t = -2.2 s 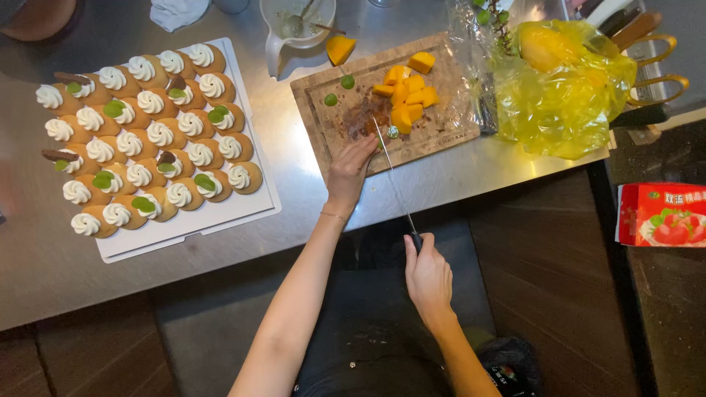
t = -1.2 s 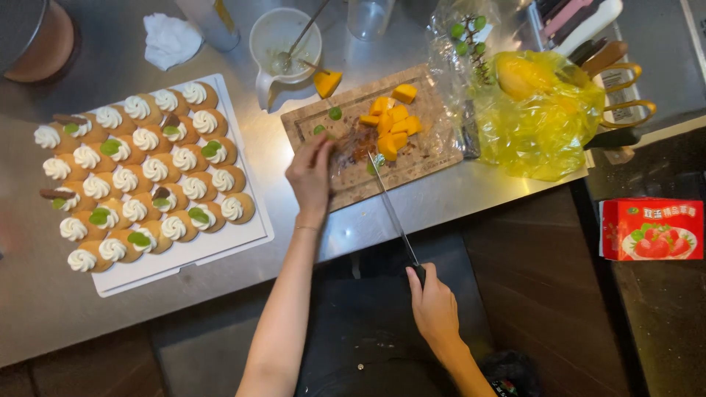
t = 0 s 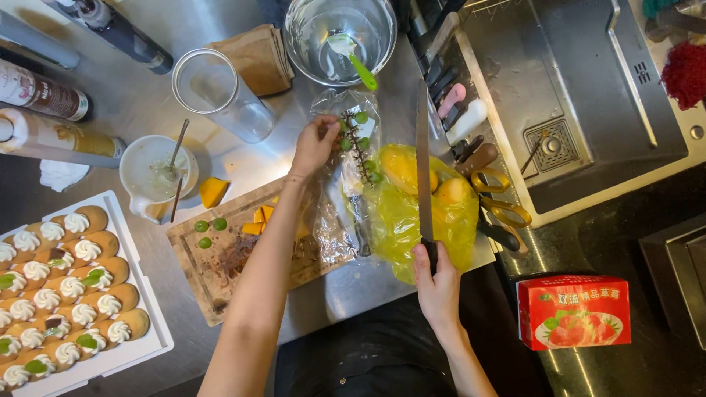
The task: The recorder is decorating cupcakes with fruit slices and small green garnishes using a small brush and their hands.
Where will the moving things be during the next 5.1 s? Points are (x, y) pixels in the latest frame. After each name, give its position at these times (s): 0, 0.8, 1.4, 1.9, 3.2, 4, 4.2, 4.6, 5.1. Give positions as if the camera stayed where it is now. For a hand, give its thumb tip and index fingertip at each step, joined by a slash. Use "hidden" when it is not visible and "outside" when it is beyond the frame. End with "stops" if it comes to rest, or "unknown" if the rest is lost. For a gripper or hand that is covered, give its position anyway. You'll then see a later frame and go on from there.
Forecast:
long serrated knife with black handle: (425, 176) (429, 180) (405, 199) (264, 291) (277, 324) (279, 217) (270, 240) stops
thin wooden-handled brush: (176, 198) (176, 198) (176, 198) (176, 198) (176, 198) (176, 198) (176, 198) (170, 186) (163, 195)
green grape half: (340, 128) (374, 175) (332, 189) (227, 308) (219, 287) (200, 300) (195, 304) (185, 311) (49, 356)
left hand: (338, 126)/(339, 122) (376, 189)/(370, 171) (344, 200)/(335, 172) (238, 310)/(226, 296) (236, 280)/(230, 270) (271, 292)/(259, 283) (272, 298)/(266, 289) (194, 312)/(201, 299) (78, 344)/(82, 328)
right hand: (417, 246)/(416, 256) (420, 248)/(421, 257) (406, 268)/(406, 270) (313, 352)/(322, 349) (304, 371)/(323, 371) (309, 259)/(316, 234) (255, 246)/(246, 222) (175, 181)/(178, 178) (164, 190)/(170, 188)

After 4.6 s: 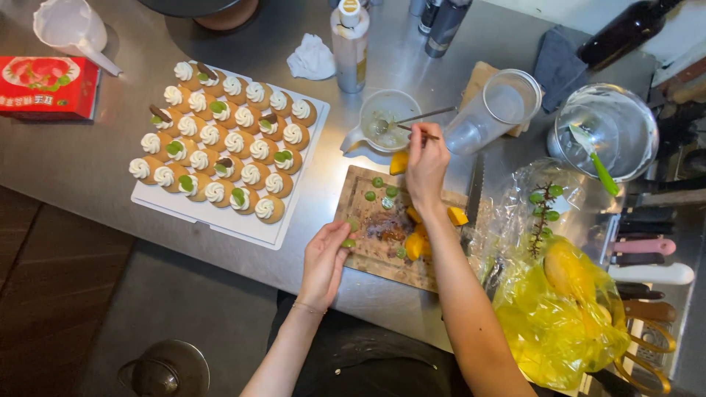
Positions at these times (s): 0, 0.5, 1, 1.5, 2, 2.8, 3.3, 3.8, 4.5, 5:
thin wooden-handled brush: (410, 130) (396, 131) (242, 143) (184, 136) (217, 136) (286, 167) (305, 186) (160, 156) (114, 154) (154, 154)
green grape half: (353, 224) (264, 177) (220, 134) (197, 127) (212, 105) (271, 87) (246, 80) stops
green grape half: (349, 243) hidden hidden hidden hidden hidden hidden (169, 123) (126, 119) (140, 113)
left hand: (343, 228)/(349, 223) (261, 182)/(267, 171) (223, 138)/(236, 130) (204, 133)/(217, 123) (218, 112)/(227, 103) (282, 86)/(283, 82) (264, 77)/(262, 70) (203, 137)/(221, 129) (181, 141)/(199, 125) (188, 136)/(205, 121)
right hand: (415, 129)/(413, 129) (402, 128)/(401, 130) (282, 146)/(283, 154) (223, 136)/(238, 144) (255, 142)/(264, 146) (326, 183)/(326, 185) (349, 208)/(344, 207) (221, 181)/(239, 176) (183, 175)/(211, 171) (221, 171)/(237, 171)

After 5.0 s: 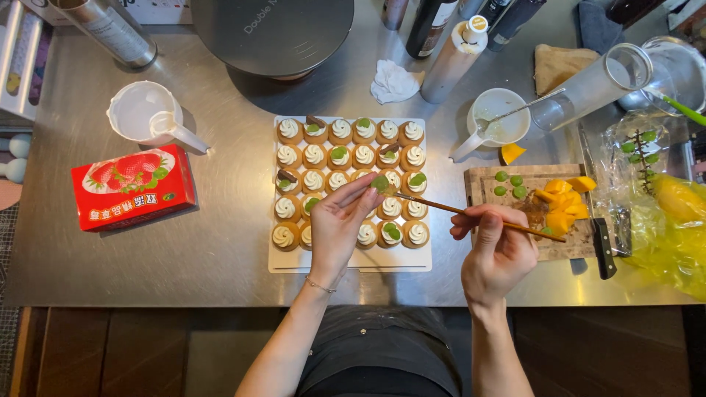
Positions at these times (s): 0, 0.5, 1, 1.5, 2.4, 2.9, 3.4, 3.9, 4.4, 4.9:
thin wooden-handled brush: (474, 216) (523, 149) (528, 139) stops
crumpled white tissue: (393, 83) (393, 83) (393, 83) (393, 83) (396, 83) (372, 222) (461, 371) outside outside outside
green grape half: (379, 183) (368, 194) (370, 172) (373, 128) stops
left hand: (373, 194)/(373, 175) (365, 202)/(364, 190) (359, 185)/(357, 176) (288, 209)/(283, 201) (251, 218)/(256, 208) (333, 235)/(345, 211) (453, 381)/(454, 362) outside outside outside
right hand: (491, 214)/(476, 211) (514, 145)/(522, 152) (374, 177)/(372, 165) (379, 132)/(382, 124) (397, 87)/(403, 66) (397, 245)/(396, 214) (461, 392)/(482, 372) outside outside outside

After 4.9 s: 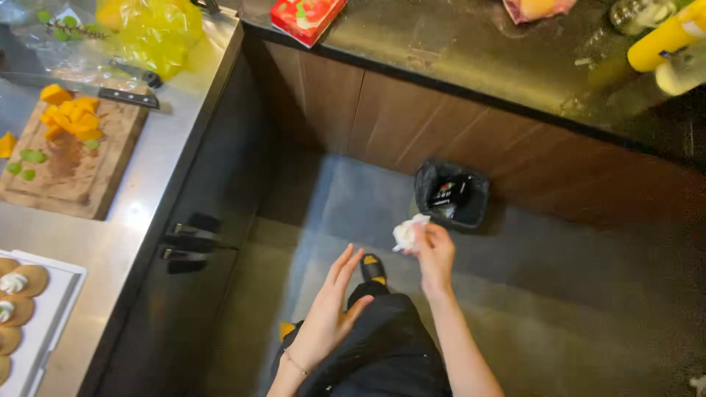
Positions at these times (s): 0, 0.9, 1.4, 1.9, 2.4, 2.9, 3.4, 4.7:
mango cube: (36, 130) (36, 130) (36, 130) (55, 111) (76, 116) (72, 118) (75, 128) outside
left hand: (372, 300)/(360, 252) (231, 276)/(205, 270) outside outside outside (48, 123)/(35, 120) (37, 157)/(29, 152) outside
right hand: (418, 227)/(414, 227) (376, 170)/(367, 173) (146, 101)/(142, 99) (84, 121)/(60, 112) (76, 118)/(61, 118) (69, 119)/(57, 113) (97, 120)/(80, 124) outside

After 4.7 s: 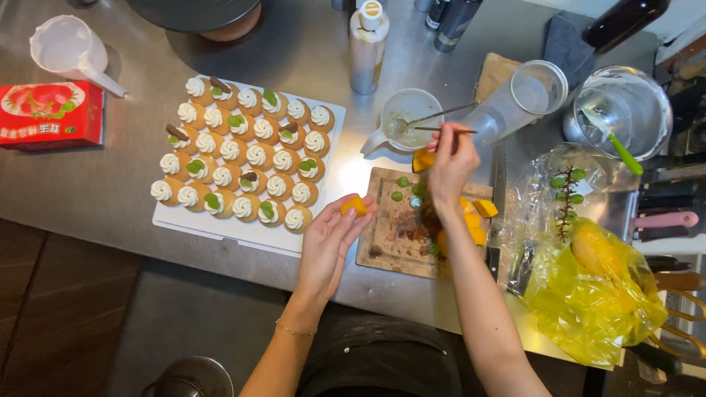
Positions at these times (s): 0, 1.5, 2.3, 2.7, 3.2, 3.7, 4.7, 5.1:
thin wooden-handled brush: (439, 129) (185, 227) (442, 149) (452, 151) stops
mango cube: (353, 206) (165, 164) (189, 163) (174, 157) (157, 82) (202, 82) (219, 82) (219, 82)
left hand: (350, 210)/(359, 197) (156, 164)/(185, 142) (179, 165)/(199, 151) (165, 165)/(174, 151) (164, 95)/(157, 84) (197, 84)/(196, 74) (180, 82)/(175, 70) (139, 148)/(151, 135)
right hand: (447, 127)/(440, 127) (180, 234)/(207, 224) (457, 152)/(451, 151) (352, 154)/(352, 159) (167, 89)/(170, 79) (218, 85)/(218, 78) (188, 82)/(185, 68) (430, 254)/(448, 253)

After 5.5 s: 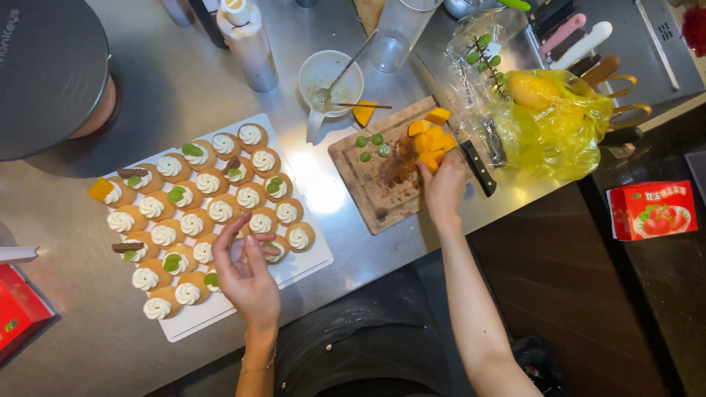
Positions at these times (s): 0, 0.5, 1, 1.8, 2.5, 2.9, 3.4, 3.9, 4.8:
thin wooden-handled brush: (360, 106) (360, 106) (360, 106) (362, 111) (381, 81) (474, 105) (520, 123) (542, 150) (402, 81)
mango cube: (429, 161) (438, 179) (436, 178) (358, 180) (340, 183) (370, 185) (395, 191) (396, 195) (338, 231)
left hand: (249, 239)/(238, 220) (353, 209)/(343, 193) (443, 186)/(429, 173) (360, 186)/(350, 163) (349, 189)/(332, 163) (386, 193)/(373, 160) (416, 199)/(402, 160) (416, 205)/(398, 167) (350, 245)/(327, 211)
right hand: (421, 163)/(439, 162) (433, 177)/(440, 168) (433, 185)/(439, 174) (368, 120)/(377, 99) (385, 73)/(378, 78) (488, 89)/(466, 115) (507, 110)/(487, 128) (526, 139)/(498, 148) (410, 69)/(400, 76)

